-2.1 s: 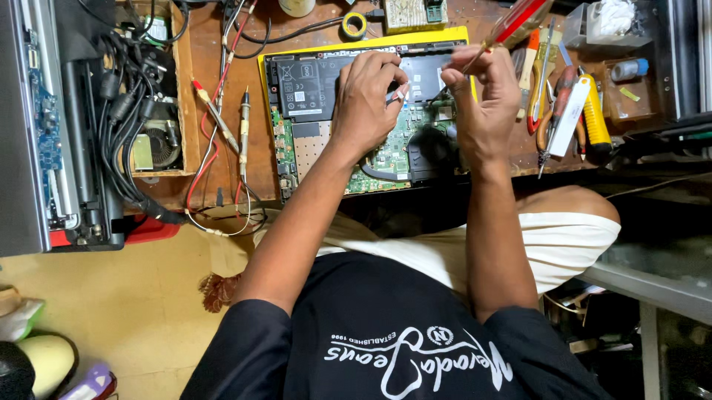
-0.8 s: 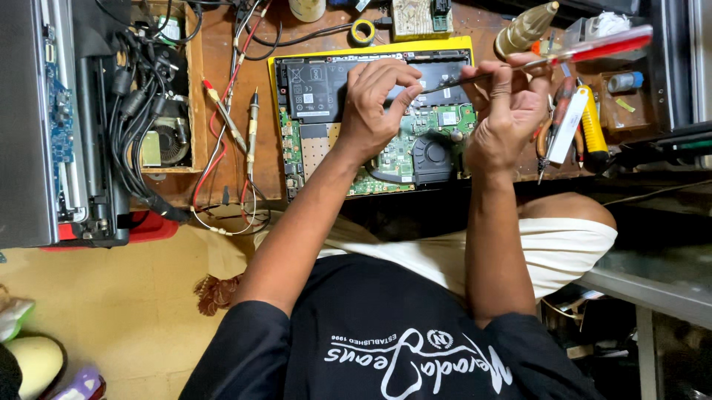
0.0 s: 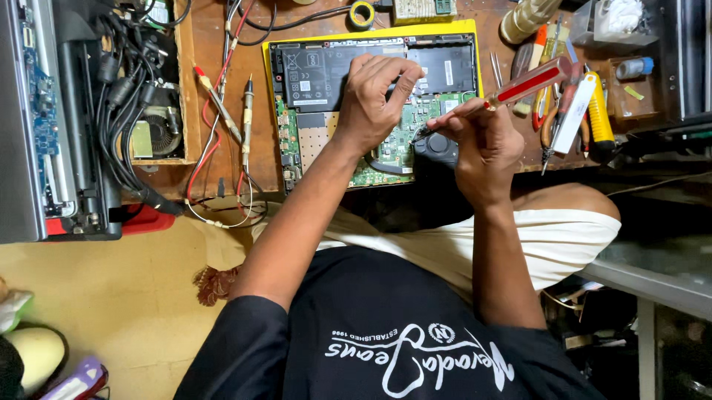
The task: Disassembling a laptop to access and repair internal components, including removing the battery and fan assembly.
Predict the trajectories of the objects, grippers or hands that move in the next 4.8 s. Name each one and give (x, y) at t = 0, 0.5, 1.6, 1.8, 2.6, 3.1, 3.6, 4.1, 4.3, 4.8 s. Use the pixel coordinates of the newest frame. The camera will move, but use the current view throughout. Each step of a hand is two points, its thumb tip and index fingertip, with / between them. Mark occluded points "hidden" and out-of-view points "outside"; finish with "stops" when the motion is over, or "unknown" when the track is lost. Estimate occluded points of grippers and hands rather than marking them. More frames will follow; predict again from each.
red-handled screwdriver: (494, 101) (464, 115) (475, 90) (471, 113) (465, 119) (470, 114) (483, 102) (577, 96) (577, 114) (556, 116)
left hand: (417, 71)/(417, 77) (418, 93)/(433, 82) (435, 128)/(440, 130) (432, 133)/(432, 142) (392, 146)/(420, 130) (395, 145)/(412, 128) (397, 148)/(413, 132) (433, 152)/(430, 147) (452, 143)/(455, 142) (453, 158)/(456, 139)
right hand: (456, 116)/(462, 119) (438, 122)/(442, 119) (509, 66)/(488, 65) (517, 78)/(456, 102) (424, 127)/(425, 126) (427, 124)/(430, 117) (439, 121)/(433, 116) (515, 109)/(514, 104) (524, 120)/(524, 116) (517, 125)/(510, 126)

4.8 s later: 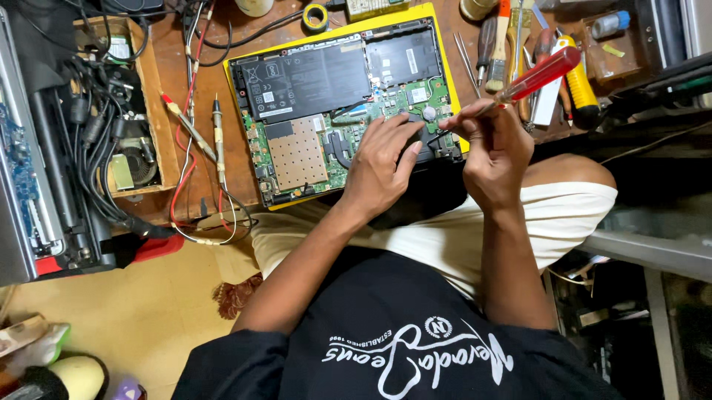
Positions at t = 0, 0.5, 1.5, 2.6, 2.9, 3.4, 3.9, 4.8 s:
red-handled screwdriver: (506, 96) (475, 108) (493, 111) (492, 116) (488, 109) (490, 104) (508, 102) (551, 114)
left hand: (421, 151)/(422, 131) (446, 140)/(455, 122) (449, 134)/(467, 128) (435, 162)/(433, 134) (445, 161)/(434, 132) (441, 160)/(432, 133) (439, 160)/(432, 133) (442, 144)/(452, 131)
right hand: (470, 110)/(462, 111) (451, 117)/(449, 108) (550, 102)/(490, 90) (440, 120)/(439, 110) (451, 118)/(439, 100) (450, 117)/(444, 105) (463, 116)/(452, 106) (502, 115)/(501, 122)

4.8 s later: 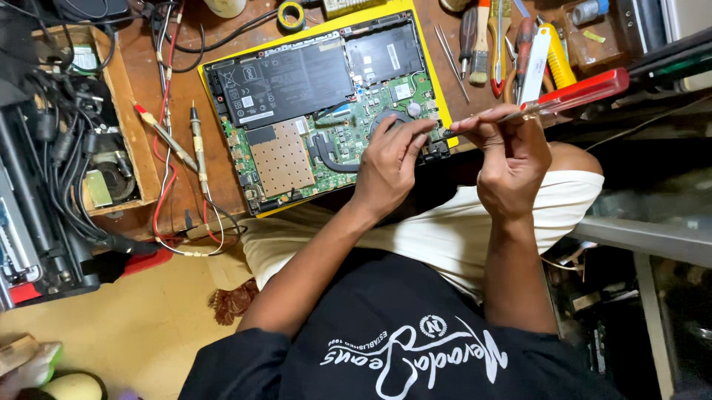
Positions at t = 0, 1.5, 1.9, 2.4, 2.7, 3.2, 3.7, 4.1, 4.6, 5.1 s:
red-handled screwdriver: (532, 108) (513, 116) (504, 124) (488, 126) (499, 125) (507, 116) (507, 112) (508, 111) (502, 117) (484, 124)
right hand: (484, 111)/(482, 117) (471, 121)/(467, 125) (467, 125)/(466, 129) (453, 131)/(451, 126) (556, 113)/(519, 103) (558, 89)/(521, 91) (573, 100)/(510, 88) (557, 103)/(518, 82) (549, 113)/(512, 94) (436, 135)/(450, 129)

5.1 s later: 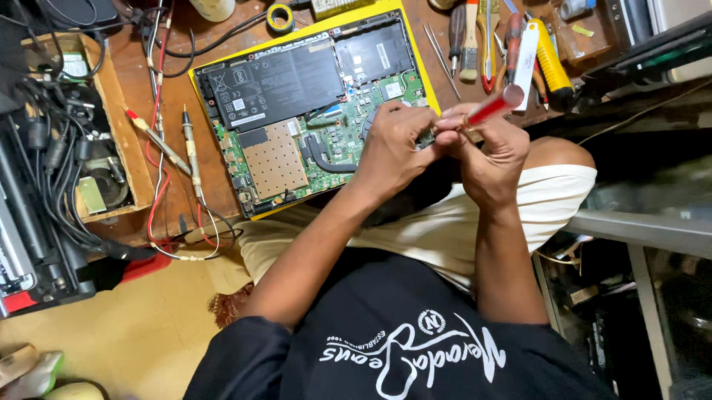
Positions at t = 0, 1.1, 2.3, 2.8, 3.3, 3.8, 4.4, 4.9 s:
red-handled screwdriver: (472, 119) (508, 111) (509, 106) (507, 112) (492, 99) (493, 114) (489, 117) (497, 107)
left hand: (452, 137)/(437, 139) (428, 160)/(421, 127) (422, 138)/(433, 124) (451, 142)/(469, 134) (461, 135)/(465, 134) (444, 136)/(458, 143) (462, 133)/(467, 138) (437, 152)/(434, 116)
right hand: (424, 130)/(439, 124) (448, 125)/(451, 122) (475, 112)/(472, 115) (523, 113)/(513, 66) (520, 87)/(514, 75) (544, 86)/(533, 79) (572, 118)/(493, 89) (461, 112)/(451, 101)

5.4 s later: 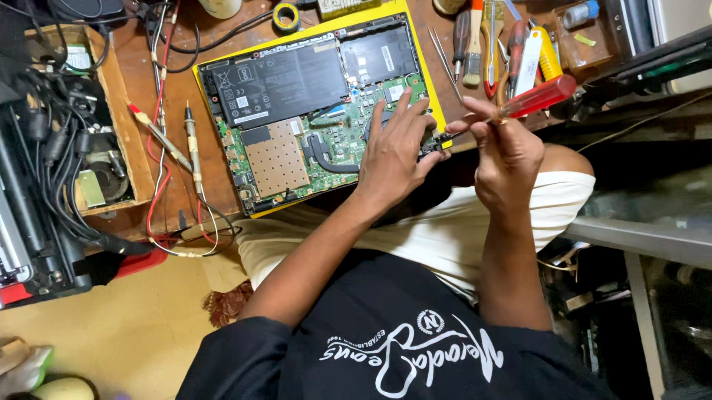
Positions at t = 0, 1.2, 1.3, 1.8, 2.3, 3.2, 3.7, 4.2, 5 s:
red-handled screwdriver: (504, 111) (581, 104) (574, 103) (525, 98) (496, 104) (489, 96) (505, 92) (507, 81) (496, 85)
left hand: (441, 157)/(433, 127) (437, 143)/(434, 139) (429, 134)/(432, 137) (429, 135)/(441, 121) (421, 132)/(434, 113) (439, 122)/(450, 113) (443, 126)/(455, 113) (446, 123)/(451, 111) (451, 131)/(441, 98)
right hand: (465, 121)/(461, 106) (520, 110)/(510, 108) (537, 104)/(544, 99) (493, 99)/(486, 101) (479, 98)/(466, 104) (565, 44)/(543, 65) (559, 51)/(507, 76) (573, 48)/(506, 52) (579, 78)/(502, 60)

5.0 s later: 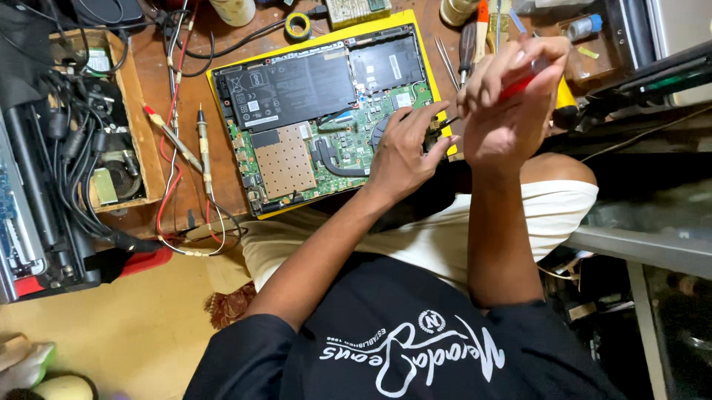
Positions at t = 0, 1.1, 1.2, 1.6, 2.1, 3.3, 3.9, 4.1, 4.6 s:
red-handled screwdriver: (503, 91) (503, 99) (510, 88) (494, 88) (537, 87) (439, 63) (435, 57) stops
left hand: (457, 137)/(448, 104) (449, 148)/(445, 106) (449, 150)/(445, 104) (442, 147)/(442, 100) (440, 147)/(440, 105) (408, 130)/(402, 108) stops
right hand: (582, 85)/(508, 67) (448, 105)/(457, 101) (467, 103)/(462, 93) (462, 103)/(451, 95) (484, 97)/(472, 94) (439, 98)/(431, 98) (418, 96)/(418, 96) (411, 95)/(414, 98) (425, 93)/(424, 97)

